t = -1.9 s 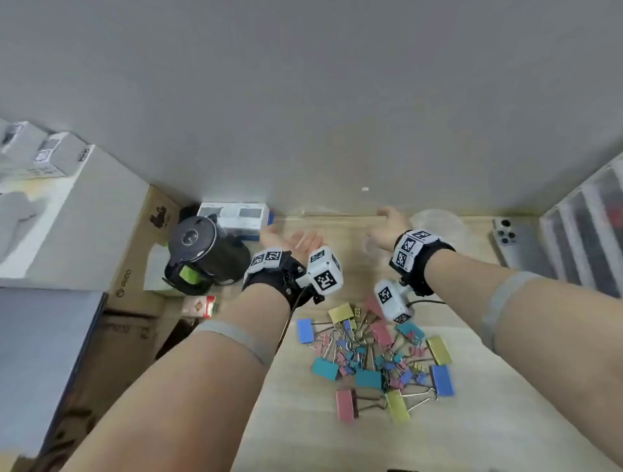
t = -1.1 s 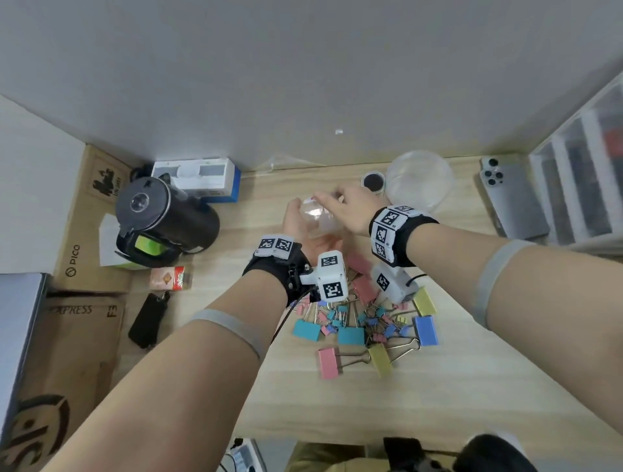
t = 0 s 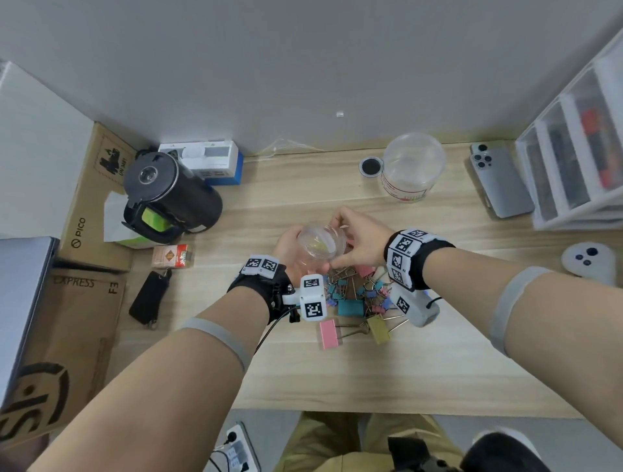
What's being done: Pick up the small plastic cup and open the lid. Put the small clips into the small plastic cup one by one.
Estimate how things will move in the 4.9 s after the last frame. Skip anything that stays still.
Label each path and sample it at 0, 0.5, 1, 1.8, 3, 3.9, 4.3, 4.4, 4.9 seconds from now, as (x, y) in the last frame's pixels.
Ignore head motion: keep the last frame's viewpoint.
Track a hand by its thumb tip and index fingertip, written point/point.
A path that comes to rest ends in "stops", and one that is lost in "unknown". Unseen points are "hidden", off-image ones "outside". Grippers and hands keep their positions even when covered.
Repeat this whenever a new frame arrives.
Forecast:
small clear plastic cup: (319, 243) (323, 265) (344, 302) (343, 298) (327, 272) (330, 276) (329, 276) stops
left hand: (311, 230)/(331, 243) (324, 251)/(339, 261) (354, 286)/(359, 305) (344, 282)/(356, 304) (320, 251)/(335, 273) (329, 260)/(338, 268) (327, 261)/(340, 272) stops
right hand: (327, 269)/(334, 230) (380, 291)/(371, 269) (377, 307)/(362, 291) (377, 296)/(361, 280) (358, 268)/(351, 258) (375, 276)/(367, 261) (371, 312)/(359, 277) (374, 311)/(356, 282) (361, 311)/(353, 287)

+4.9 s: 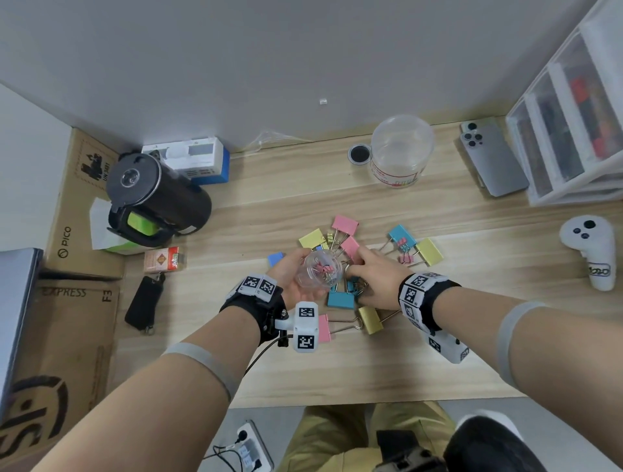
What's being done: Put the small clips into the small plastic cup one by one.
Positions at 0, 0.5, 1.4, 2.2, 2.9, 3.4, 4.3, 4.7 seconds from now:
small clear plastic cup: (320, 272) (323, 272) (325, 275) (321, 271) (325, 268) (335, 273) (335, 278) (332, 272)
small blue binder clip: hidden hidden hidden hidden hidden (392, 292) (386, 282) (345, 254)
left hand: (316, 254)/(330, 263) (321, 256)/(331, 265) (321, 257)/(330, 268) (320, 255)/(328, 266) (324, 250)/(337, 263) (329, 258)/(344, 270) (328, 262)/(342, 274) (328, 255)/(339, 267)
right hand: (359, 302)/(349, 278) (367, 289)/(353, 276) (368, 288)/(353, 284) (370, 292)/(363, 285) (332, 269)/(329, 256) (401, 281)/(393, 282) (392, 286)/(392, 285) (347, 265)/(341, 255)

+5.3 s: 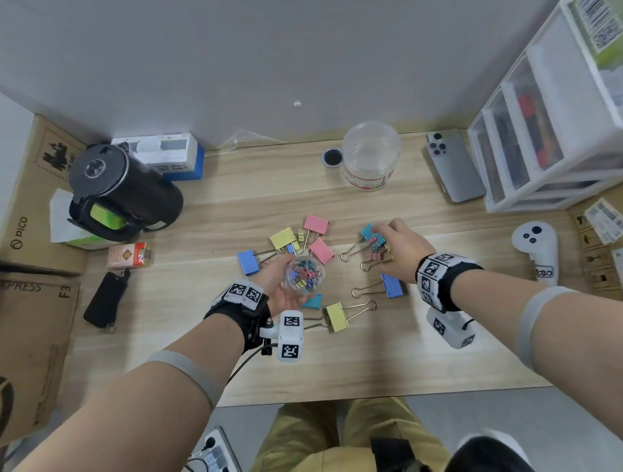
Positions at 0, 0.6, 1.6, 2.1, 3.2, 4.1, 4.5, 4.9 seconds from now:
small clear plastic cup: (304, 275) (307, 271) (301, 271) (298, 268) (257, 284) (263, 290) stops
large teal binder clip: (312, 301) (312, 301) (312, 301) (312, 301) (312, 301) (321, 302) (329, 302) (322, 302)
large yellow binder clip: (336, 317) (336, 317) (336, 317) (336, 317) (336, 317) (336, 317) (357, 326) (359, 327)
large pink binder clip: (321, 251) (321, 251) (321, 251) (321, 251) hidden hidden (333, 237) (337, 241)
large teal binder clip: (371, 235) (363, 231) (358, 227) stops
small pink binder clip: (376, 256) hidden (364, 247) (353, 244) hidden hidden hidden hidden
left hand: (299, 258)/(311, 270) (301, 254)/(313, 268) (295, 253)/(310, 266) (292, 250)/(305, 263) (254, 269)/(274, 277) (264, 273)/(280, 286) stops
right hand: (378, 268)/(374, 232) (373, 256)/(374, 248) (367, 251)/(365, 250) (353, 248)/(353, 246) (304, 280)/(298, 261) (311, 296)/(315, 256) (330, 290)/(323, 259) (314, 284)/(308, 274)

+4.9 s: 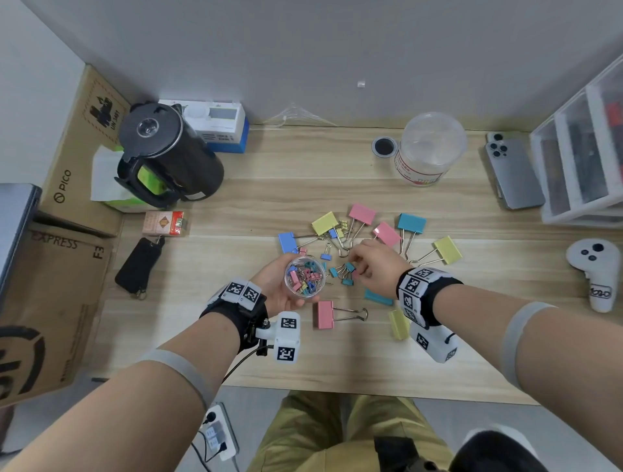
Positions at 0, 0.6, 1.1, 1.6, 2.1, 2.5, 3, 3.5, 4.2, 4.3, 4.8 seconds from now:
small clear plastic cup: (305, 277) (307, 282) (307, 283) (315, 280) (316, 278) (305, 266) (315, 265) (290, 280) (270, 294) stops
bunch of small teal binder clips: (344, 273) (331, 267) (338, 264) (344, 261) (351, 257) (369, 230) (350, 254) (297, 287) (252, 302) (248, 301) (247, 298)
left hand: (306, 259)/(322, 275) (313, 263)/(327, 283) (313, 263)/(330, 285) (320, 261)/(338, 286) (320, 259)/(339, 282) (306, 253)/(325, 269) (320, 243)/(332, 260) (295, 264)/(314, 281) (272, 279)/(296, 292) stops
right hand: (356, 275)/(350, 264) (327, 288)/(317, 255) (337, 278)/(326, 266) (334, 274)/(324, 265) (336, 272)/(329, 267) (352, 244)/(344, 242) (312, 264)/(302, 249) (353, 265)/(343, 262) (305, 300)/(300, 290) (303, 300)/(297, 288) (305, 293)/(298, 290)

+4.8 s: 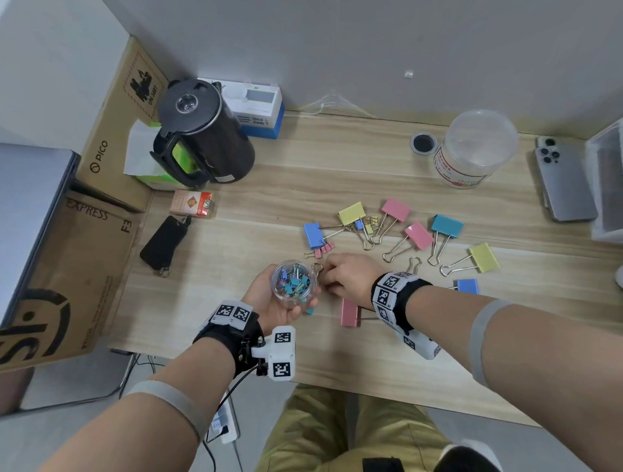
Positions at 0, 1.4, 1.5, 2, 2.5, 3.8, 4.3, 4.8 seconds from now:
small clear plastic cup: (293, 282) (303, 283) (304, 281) (305, 278) (304, 275) (285, 274) (296, 264) (305, 259)
bunch of small teal binder clips: (293, 284) (304, 284) (305, 282) (307, 279) hidden hidden hidden hidden
small pink binder clip: hidden (352, 273) (354, 275) (356, 261) (302, 263) hidden hidden hidden
bunch of small pink binder clips: (323, 249) (323, 249) (323, 249) (323, 249) hidden hidden (337, 241) (310, 260)
left hand: (295, 269)/(320, 282) (305, 269)/(325, 282) (303, 268)/(327, 282) (304, 264)/(326, 278) (307, 249)/(327, 267) (287, 256)/(309, 269) (298, 250)/(319, 264) (309, 244)/(320, 257)
right hand: (328, 287)/(320, 284) (356, 276)/(345, 272) (359, 275)/(348, 274) (358, 267)/(347, 264) (306, 266)/(293, 250) (317, 258)/(319, 250) (331, 248)/(330, 246) (303, 266)/(304, 252)

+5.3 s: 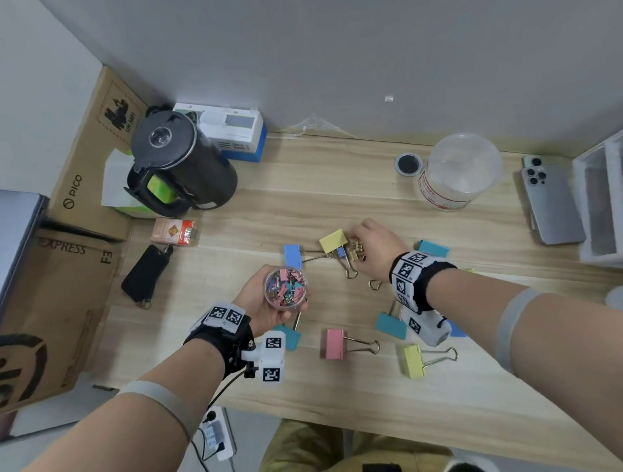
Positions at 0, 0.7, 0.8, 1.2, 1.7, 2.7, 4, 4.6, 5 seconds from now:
small clear plastic cup: (285, 288) (295, 285) (295, 285) (295, 288) (298, 293) (301, 283) (290, 290) (304, 286) (304, 296)
bunch of small yellow binder clips: (358, 250) (354, 251) (354, 251) (353, 253) (353, 250) (318, 258) (300, 288) (313, 285) hidden
small blue binder clip: (341, 252) (341, 252) (341, 252) (341, 252) (341, 252) hidden hidden (299, 265) (316, 289)
left hand: (289, 274)/(307, 285) (297, 269)/(317, 282) (297, 269)/(317, 283) (297, 273)/(317, 286) (297, 276)/(319, 291) (303, 265)/(323, 281) (292, 272)/(311, 285) (307, 268)/(326, 285) (311, 273)/(326, 292)
right hand: (354, 262)/(350, 241) (361, 261)/(354, 248) (360, 262)/(351, 248) (358, 260)/(351, 253) (354, 258)/(356, 254) (314, 269)/(307, 257) (341, 254)/(342, 256) (313, 264)/(305, 263) (316, 294)/(304, 276)

